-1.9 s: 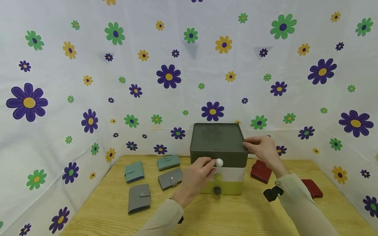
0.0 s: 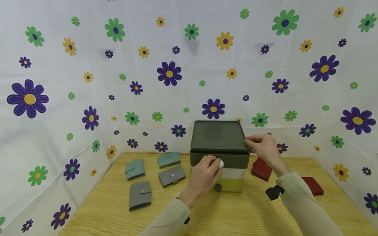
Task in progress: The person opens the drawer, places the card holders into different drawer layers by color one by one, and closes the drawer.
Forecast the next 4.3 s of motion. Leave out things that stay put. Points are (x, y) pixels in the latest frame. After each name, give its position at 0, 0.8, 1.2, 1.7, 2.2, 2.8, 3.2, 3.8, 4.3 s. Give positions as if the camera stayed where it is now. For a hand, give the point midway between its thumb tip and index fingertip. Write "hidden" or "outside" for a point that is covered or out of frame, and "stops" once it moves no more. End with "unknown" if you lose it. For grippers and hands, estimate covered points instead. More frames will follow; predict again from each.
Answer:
dark green drawer with white knob: (220, 159) (220, 164) (221, 166) (221, 168) stops
left hand: (214, 162) (214, 169) (213, 172) (214, 176) (215, 178) (215, 180) (205, 179) (179, 169) (161, 165)

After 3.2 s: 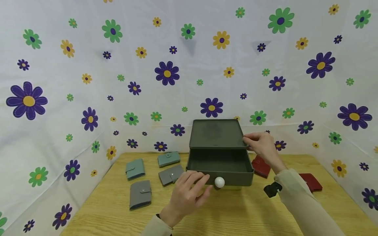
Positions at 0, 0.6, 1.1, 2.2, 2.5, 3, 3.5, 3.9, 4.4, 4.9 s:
gray card holder: (140, 195) (140, 195) (140, 195) (142, 194) (143, 192) (142, 191) (141, 189) (141, 185) (143, 174) (151, 164)
left hand: (204, 177) (178, 168) (160, 164) (141, 187) (142, 185) (140, 186) (136, 187) (134, 184) (136, 175) (146, 166)

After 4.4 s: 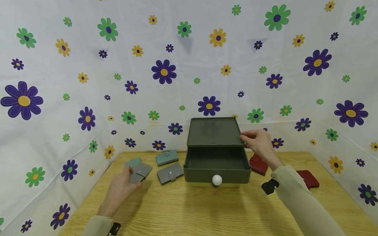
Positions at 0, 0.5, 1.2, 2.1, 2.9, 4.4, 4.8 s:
gray card holder: (140, 173) (148, 163) (162, 151) (190, 154) (200, 158) (207, 159) (206, 159)
left hand: (134, 174) (144, 165) (156, 155) (180, 156) (193, 155) (193, 148) (187, 148)

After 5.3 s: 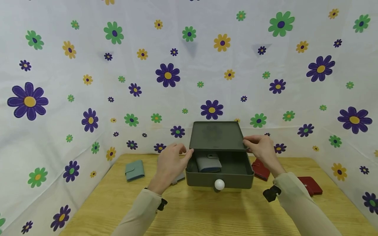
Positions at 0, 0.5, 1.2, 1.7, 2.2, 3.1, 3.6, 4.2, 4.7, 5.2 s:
gray card holder: (178, 178) (178, 178) (178, 178) (178, 178) (174, 177) (174, 177) (173, 177) (173, 176) (171, 175) (166, 162)
left hand: (184, 151) (175, 153) (168, 163) (165, 168) (166, 174) (165, 177) (164, 178) (164, 177) (163, 173) (160, 163)

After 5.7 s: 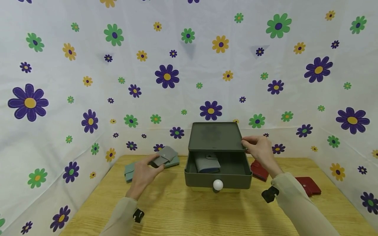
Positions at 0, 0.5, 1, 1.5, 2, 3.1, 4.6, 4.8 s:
gray card holder: (164, 156) (164, 149) (166, 142) (177, 140) (195, 146) (221, 162) (226, 162) (226, 162)
left hand: (157, 157) (158, 151) (158, 147) (168, 145) (184, 150) (210, 159) (208, 153) (206, 153)

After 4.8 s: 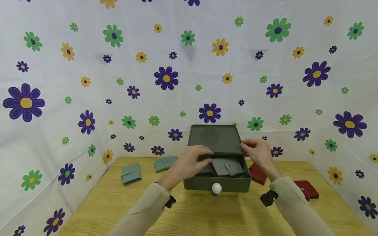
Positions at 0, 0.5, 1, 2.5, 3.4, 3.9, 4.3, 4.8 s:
dark green drawer with white knob: (217, 176) (217, 176) (217, 176) (216, 177) (216, 171) (216, 166) (216, 164) (216, 161)
left hand: (205, 155) (203, 157) (203, 167) (214, 189) (212, 178) (212, 171) (211, 169) (211, 166)

